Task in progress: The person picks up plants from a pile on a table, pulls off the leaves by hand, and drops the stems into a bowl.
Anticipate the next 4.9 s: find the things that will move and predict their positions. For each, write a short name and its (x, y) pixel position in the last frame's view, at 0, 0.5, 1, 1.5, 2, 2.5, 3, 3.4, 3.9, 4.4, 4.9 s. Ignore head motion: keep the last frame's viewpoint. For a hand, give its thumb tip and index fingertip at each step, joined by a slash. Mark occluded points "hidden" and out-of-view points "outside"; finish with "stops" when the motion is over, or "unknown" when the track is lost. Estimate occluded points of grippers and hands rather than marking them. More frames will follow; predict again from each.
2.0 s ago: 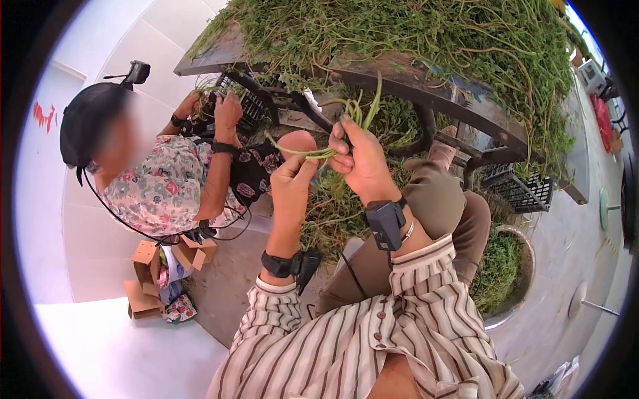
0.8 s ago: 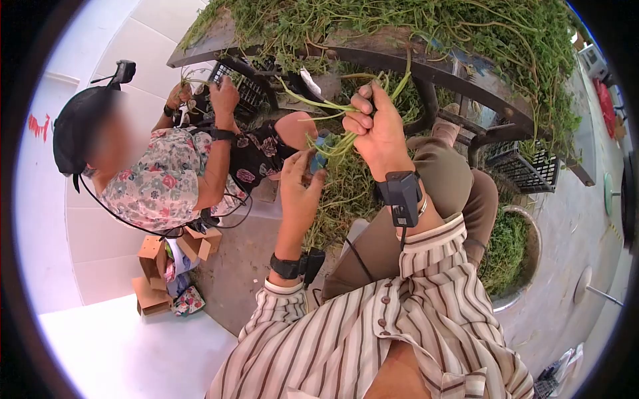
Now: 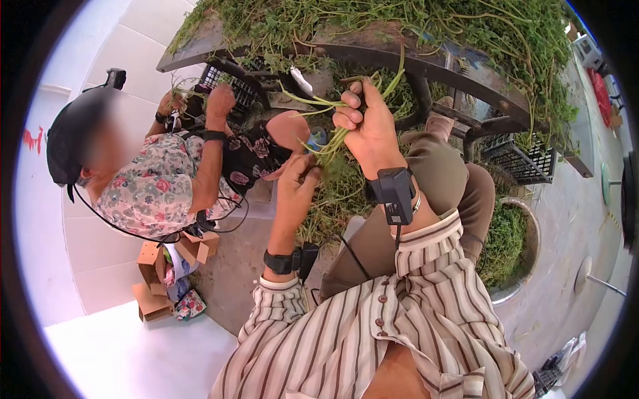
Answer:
bunch of green plant stems: (351, 112) (350, 118) (351, 119) (349, 118) (347, 115) (334, 130) (322, 131) (320, 128) (355, 102) (351, 112) (352, 124)
left hand: (318, 171)/(319, 162) (297, 197)/(300, 189) (291, 201)/(299, 204) (285, 192)/(298, 185) (303, 199)/(309, 200) (291, 179)/(293, 187) (286, 171)/(288, 178) (288, 171)/(291, 178) (270, 170)/(277, 178) (308, 156)/(305, 139) (302, 171)/(298, 152)
right hand: (368, 81)/(359, 92) (370, 80)/(361, 91) (369, 79)/(360, 90) (368, 77)/(358, 87) (361, 79)/(352, 89) (344, 92)/(337, 105) (338, 99)/(333, 115) (335, 95)/(328, 111) (369, 69)/(362, 80) (365, 75)/(359, 86) (370, 85)/(362, 97)

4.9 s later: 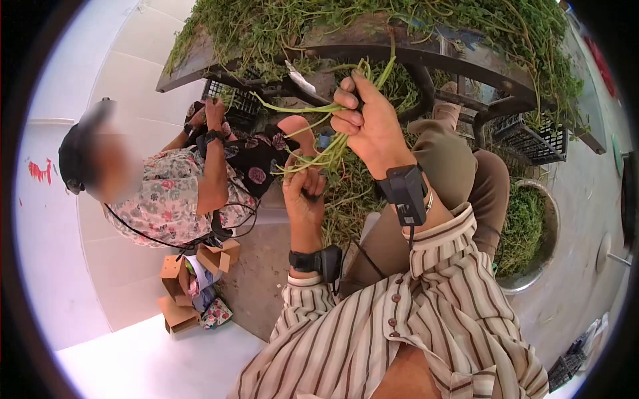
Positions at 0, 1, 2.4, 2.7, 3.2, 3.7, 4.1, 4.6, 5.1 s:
bunch of green plant stems: (346, 116) (380, 153) (376, 148) (366, 147) (370, 135) (375, 132) (371, 132) stops
left hand: (304, 168)/(299, 151) (328, 210)/(333, 202) (357, 195)/(353, 179) (350, 192)/(346, 183) (311, 215)/(314, 210) (345, 201)/(347, 192) (356, 187)/(353, 176) (358, 172)/(364, 172) (336, 192)/(330, 183)
right hand: (358, 75)/(351, 87) (399, 114)/(391, 127) (385, 110)/(377, 125) (370, 110)/(363, 126) (381, 95)/(374, 109) (390, 92)/(384, 105) (387, 94)/(381, 106) (382, 97)/(377, 108) (381, 90)/(375, 103)

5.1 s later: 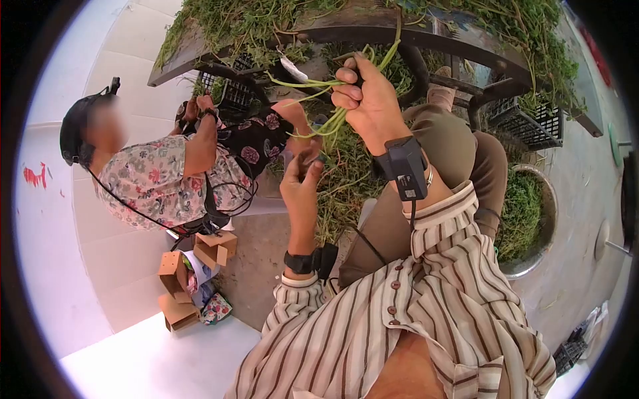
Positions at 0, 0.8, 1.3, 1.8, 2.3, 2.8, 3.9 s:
bunch of green plant stems: (347, 96) (339, 91) (327, 85) (322, 79) (323, 75) (322, 77) (320, 83)
left hand: (320, 160)/(315, 152) (297, 147)/(303, 149) (318, 143)/(313, 137) (301, 158)/(304, 162) (292, 167)/(302, 168) (295, 174)/(302, 169) (303, 177)/(307, 177)
right hand: (359, 56)/(353, 68) (348, 52)/(343, 63) (334, 46)/(329, 55) (330, 41)/(324, 51) (333, 41)/(326, 49) (333, 41)/(325, 49) (324, 46)/(318, 55)

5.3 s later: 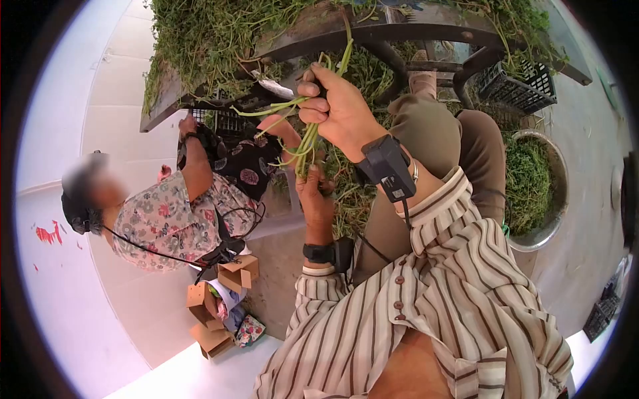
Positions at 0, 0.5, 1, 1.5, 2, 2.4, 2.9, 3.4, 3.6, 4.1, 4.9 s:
bunch of green plant stems: (315, 106) (304, 104) (309, 83) (313, 91) (318, 92) (285, 96) (287, 96) (293, 97) (295, 96) (292, 102) (329, 58)
left hand: (310, 165)/(314, 161) (294, 171)/(306, 176) (292, 210)/(301, 218) (268, 203)/(279, 206) (452, 111)/(443, 23) (323, 69)/(321, 35) (247, 162)/(248, 149) (274, 155)/(274, 145) (278, 147)/(283, 142) (288, 159)/(292, 156) (296, 177)/(298, 178)
right hand: (315, 67)/(313, 80) (303, 64)/(301, 75) (312, 46)/(308, 58) (314, 52)/(311, 63) (314, 57)/(315, 67) (306, 55)/(298, 67) (288, 56)/(277, 75) (294, 50)/(284, 66) (296, 51)/(286, 67) (294, 56)/(284, 73) (342, 1)/(328, 31)

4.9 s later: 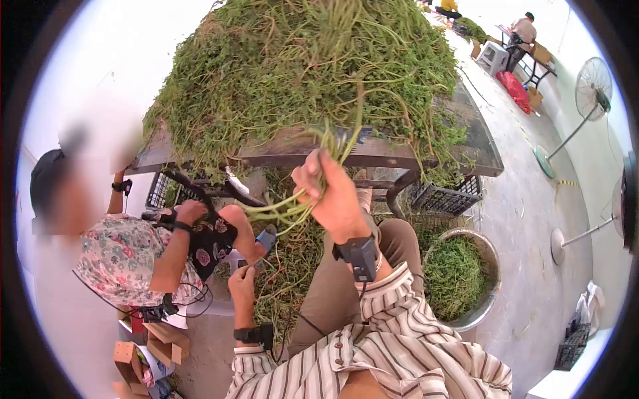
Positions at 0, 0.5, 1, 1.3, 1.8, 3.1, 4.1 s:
bunch of green plant stems: (312, 192) (472, 198) (480, 281) (467, 268) hidden hidden hidden
left hand: (252, 268)/(253, 269) (258, 266)/(260, 268) (266, 256)/(270, 255) (266, 258)/(269, 258) (259, 268)/(263, 268) (246, 286)/(250, 283) (245, 288)/(249, 285)
right hand: (329, 152)/(315, 173) (491, 181)/(473, 196) (488, 270)/(481, 272) (488, 245)/(480, 245) (473, 225)/(467, 227) (475, 266)/(468, 266) (480, 253)/(471, 252)

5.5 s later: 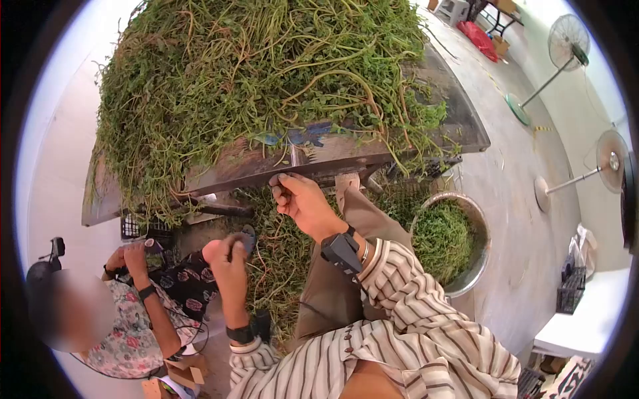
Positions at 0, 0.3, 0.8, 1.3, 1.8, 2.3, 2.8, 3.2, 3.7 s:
long leafy plant with a thick curved stem: (316, 80) (316, 80) (324, 73) (319, 54) (162, 29) (80, 79) (254, 154) (279, 150) (300, 153)
left hand: (239, 244)/(240, 239) (241, 185)/(241, 174) (329, 78)/(319, 64) (322, 59)/(314, 57) (157, 8)/(161, 10) unknown
right hand: (284, 175)/(276, 183) (303, 154)/(291, 160) (325, 138)/(313, 141) (319, 144)/(308, 146) (318, 142)/(305, 144) (289, 153)/(277, 157) (265, 163)/(257, 149) (298, 145)/(283, 150) (364, 121)/(332, 132)

